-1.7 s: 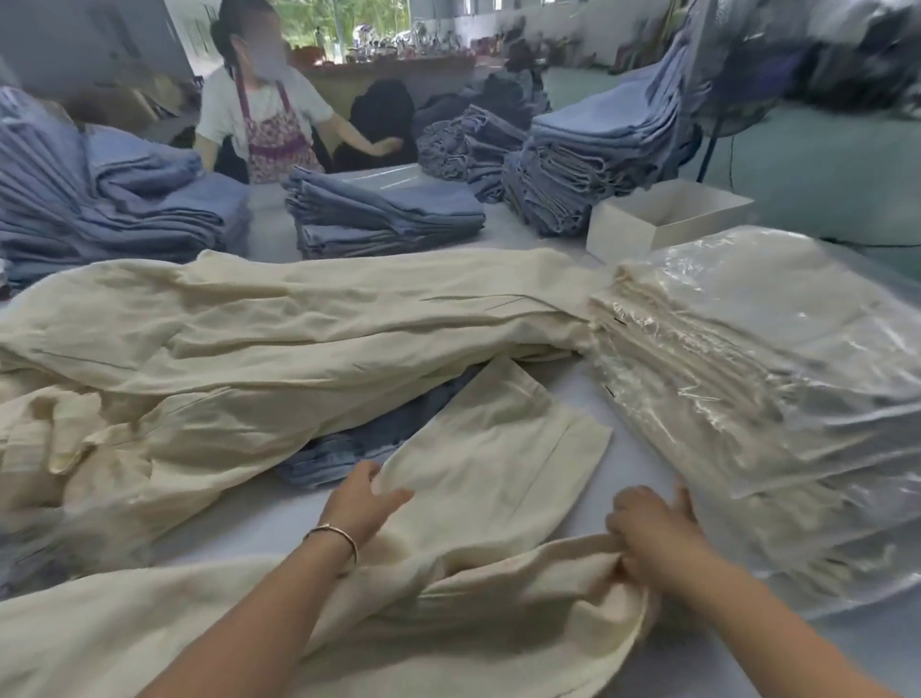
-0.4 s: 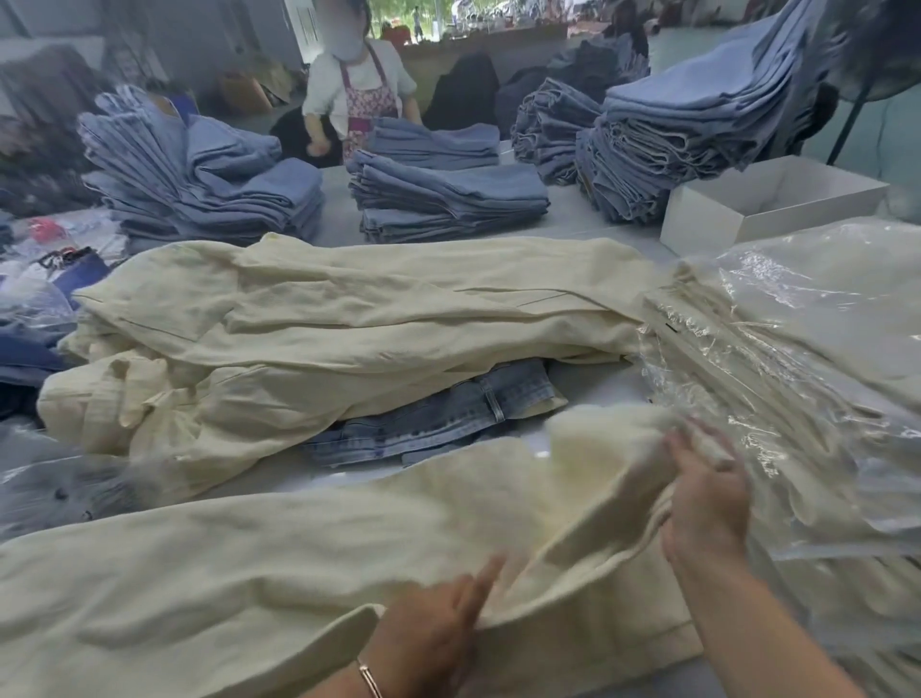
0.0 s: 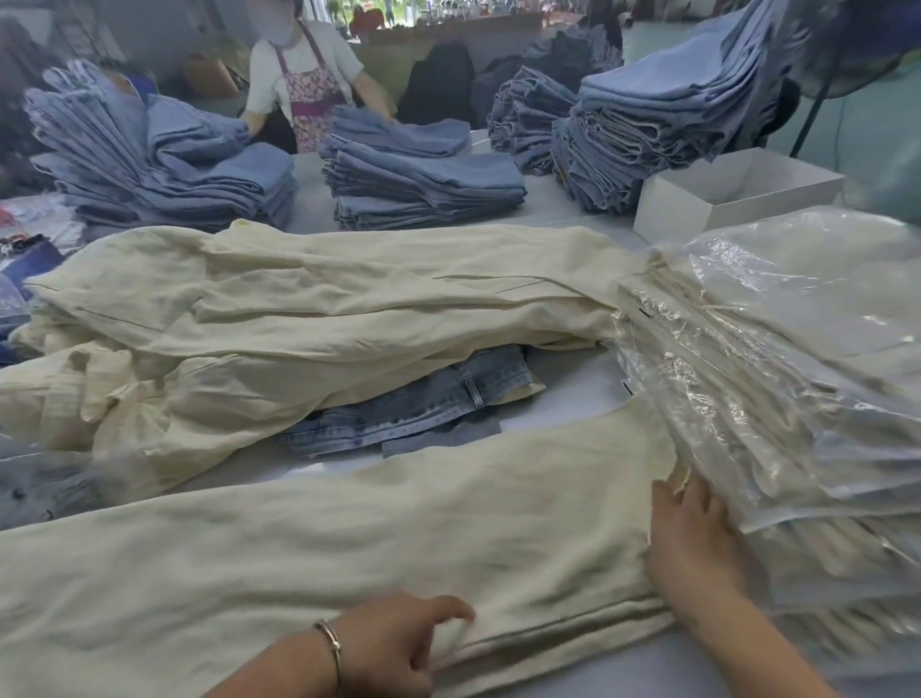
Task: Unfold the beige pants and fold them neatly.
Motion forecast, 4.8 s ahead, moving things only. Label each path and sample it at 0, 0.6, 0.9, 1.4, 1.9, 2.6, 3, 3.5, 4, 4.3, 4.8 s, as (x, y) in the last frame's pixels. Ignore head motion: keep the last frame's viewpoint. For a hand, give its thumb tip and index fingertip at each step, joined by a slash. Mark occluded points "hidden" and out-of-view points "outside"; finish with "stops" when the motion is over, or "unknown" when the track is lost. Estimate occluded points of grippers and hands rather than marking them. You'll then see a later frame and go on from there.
beige pants: (309, 561) (309, 592) (305, 600) (307, 606) (311, 594) (310, 582) (306, 562) (340, 555) (333, 558) (341, 549) (393, 556)
left hand: (440, 665)/(478, 607) (368, 495)/(336, 494) (346, 491)/(332, 514) (316, 522)/(323, 498) (313, 485)/(317, 491) (346, 508)/(329, 511) (304, 467)/(295, 478) (378, 499)/(371, 456) (642, 553)/(618, 534) (707, 506)/(663, 486) (518, 315)/(545, 333)
right hand: (648, 528)/(652, 485) (536, 570)/(539, 569) (507, 434)/(501, 400) (501, 482)/(476, 474) (488, 455)/(491, 454) (525, 436)/(527, 436) (529, 400)/(525, 392) (540, 502)/(554, 451) (727, 588)/(730, 564) (694, 540)/(709, 544) (640, 497)/(659, 493)

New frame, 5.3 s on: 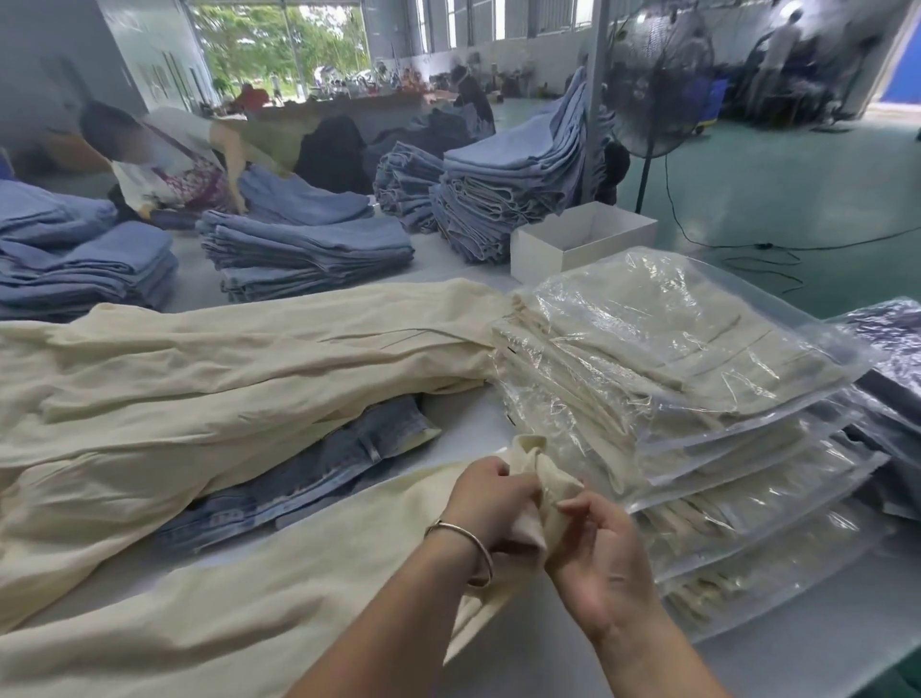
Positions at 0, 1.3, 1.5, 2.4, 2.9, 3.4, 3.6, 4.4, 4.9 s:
beige pants: (216, 626) (221, 626) (210, 632) (194, 647) (192, 657) (165, 664) (124, 686) outside outside
left hand: (534, 488)/(517, 491) (506, 578)/(484, 580) (491, 571)/(469, 574) (413, 537)/(400, 490) outside/(205, 621) outside outside outside/(242, 685) outside
right hand: (552, 510)/(542, 470) (524, 484)/(525, 465) (514, 459)/(502, 450) (522, 410)/(519, 413) (540, 345)/(544, 352) (534, 385)/(538, 400) (559, 372)/(563, 378) (423, 367)/(415, 368) (590, 399)/(585, 398)

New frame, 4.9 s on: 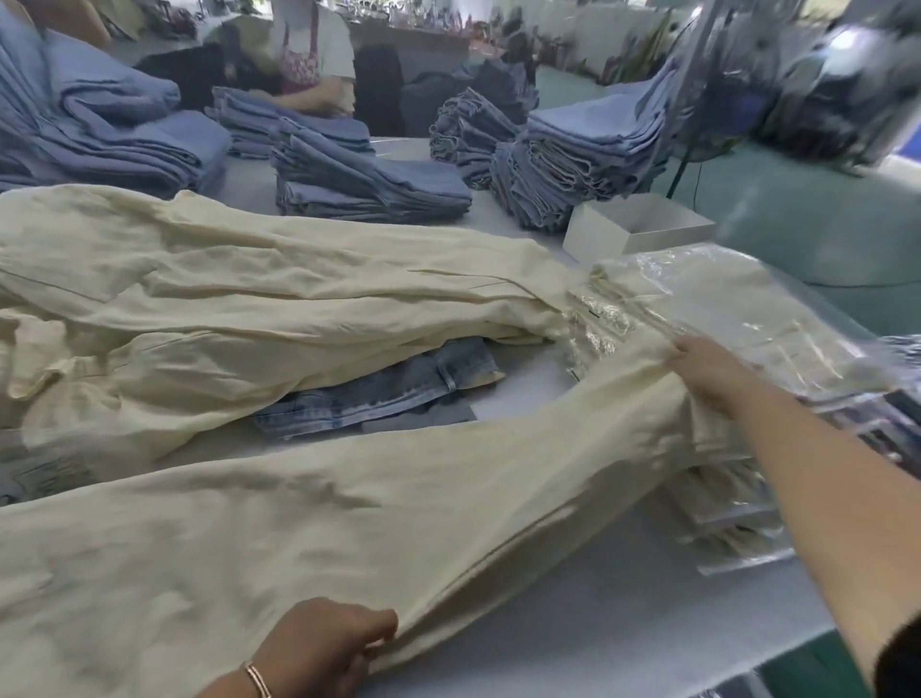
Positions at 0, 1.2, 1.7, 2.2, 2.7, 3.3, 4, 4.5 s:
beige pants: (288, 540) (141, 605) (138, 611) (116, 623) (196, 595) (209, 596) (294, 569) (360, 561)
left hand: outside/(367, 653) (282, 525)/(314, 531) (227, 546)/(240, 532) (95, 596)/(86, 598) outside outside (311, 537)/(323, 517) (236, 542)/(246, 500)
right hand: (679, 365)/(670, 365) (323, 462)/(334, 426) (398, 595)/(393, 568) (349, 576)/(355, 524) (172, 615)/(197, 538) (179, 611)/(202, 540) (348, 486)/(339, 465) (476, 494)/(503, 432)

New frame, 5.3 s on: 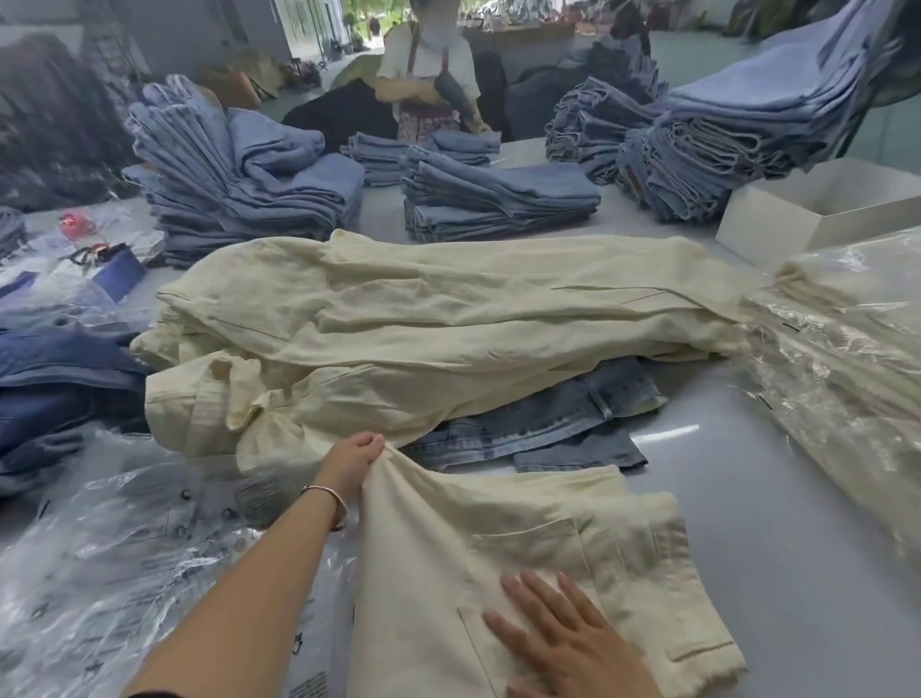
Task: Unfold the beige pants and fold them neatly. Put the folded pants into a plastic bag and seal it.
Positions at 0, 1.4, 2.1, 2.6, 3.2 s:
beige pants: (525, 583) (547, 564) (547, 564) (549, 582) (553, 606)
clear printed plastic bag: (180, 576) outside (164, 681) (321, 597) (270, 654)
left hand: (383, 439)/(386, 450) outside outside/(6, 662) (381, 566)/(384, 573) (318, 589)/(327, 608)
right hand: (508, 684)/(502, 626) (537, 573)/(535, 516) (523, 537)/(507, 445) (517, 518)/(518, 499) (554, 697)/(477, 614)

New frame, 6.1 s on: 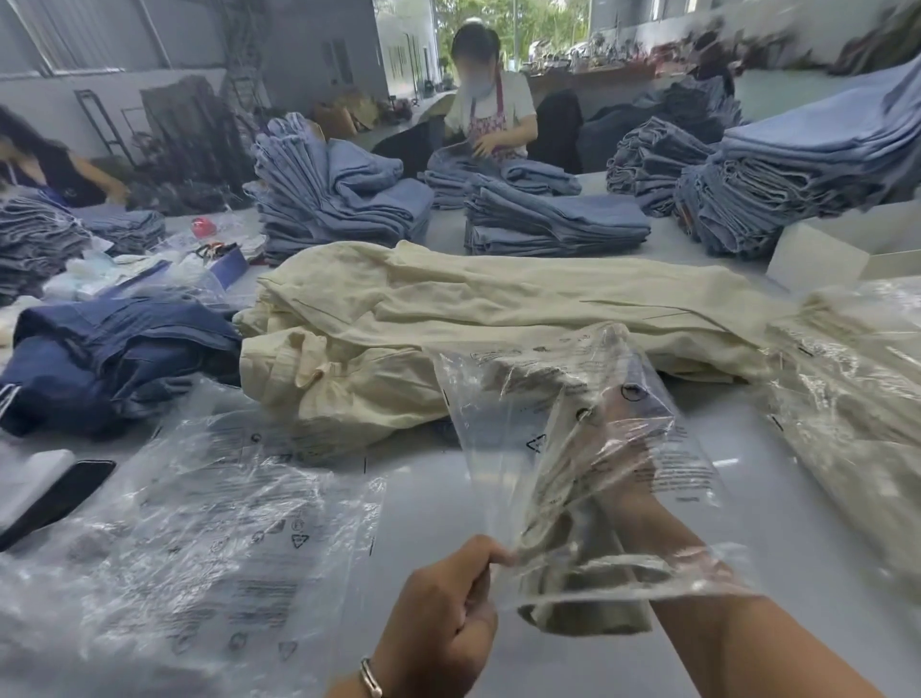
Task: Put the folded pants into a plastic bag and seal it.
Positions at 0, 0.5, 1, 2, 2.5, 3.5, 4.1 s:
beige pants: hidden hidden (513, 524) (526, 527) (538, 525) (536, 547) (536, 547)
clear printed plastic bag: (583, 468) (531, 487) (529, 508) (520, 504) (523, 515) (521, 536) (516, 533)
left hand: (473, 597)/(514, 559) (424, 597)/(441, 542) (438, 689)/(422, 626) (508, 694)/(503, 632) (558, 598)/(549, 576) outside (611, 681)/outside

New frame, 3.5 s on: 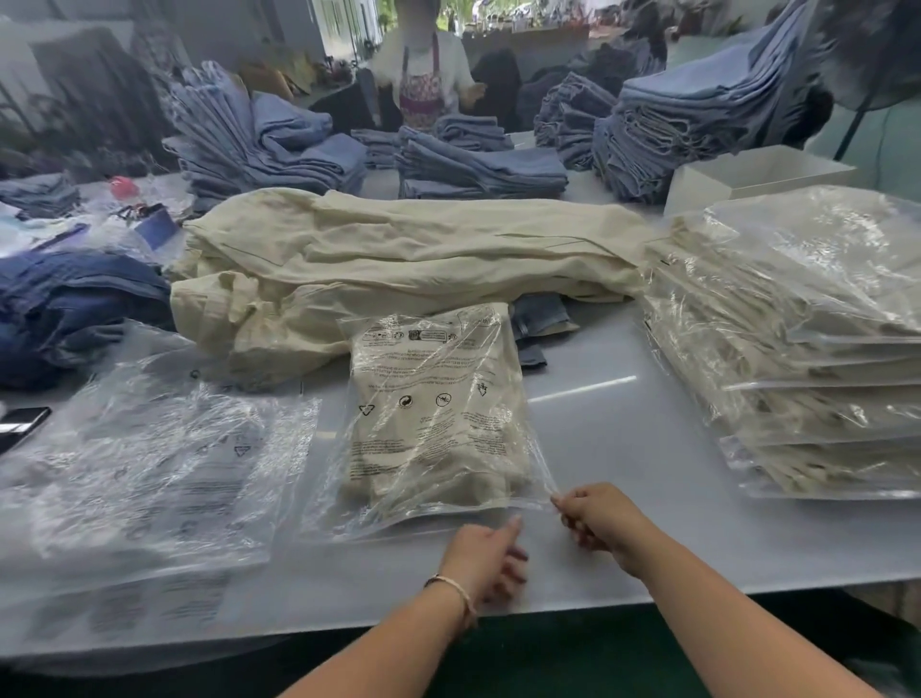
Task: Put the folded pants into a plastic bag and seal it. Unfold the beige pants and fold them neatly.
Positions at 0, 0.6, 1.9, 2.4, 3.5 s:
beige pants: (436, 414) (436, 414) (465, 408) (747, 168) (688, 187)
clear printed plastic bag: (435, 425) (432, 425) (462, 410) (728, 171) (688, 185)
left hand: (521, 516)/(523, 556) (495, 508)/(494, 525) (436, 393)/(439, 396) (737, 145)/(723, 140) (393, 365)/(399, 367)
right hand: (550, 499)/(561, 518) (556, 500)/(569, 512) (516, 422)/(511, 401) (876, 133)/outside (501, 306)/(498, 302)

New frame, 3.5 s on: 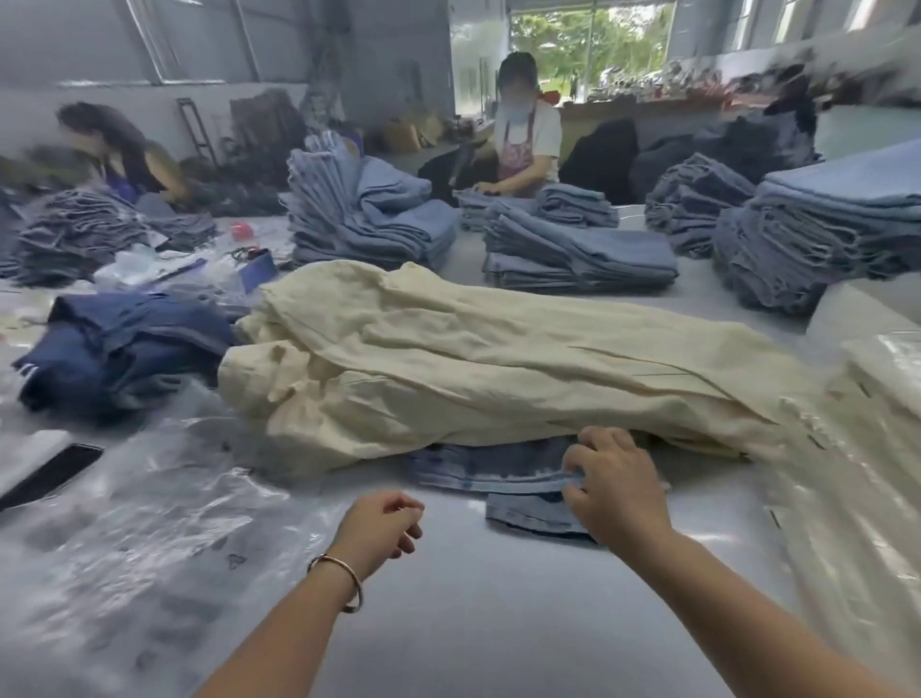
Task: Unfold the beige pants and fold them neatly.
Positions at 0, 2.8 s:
beige pants: (482, 360) (348, 598)
left hand: (415, 514)/(421, 518) (96, 550)/(119, 525)
right hand: (564, 470)/(562, 459) (417, 611)/(420, 568)

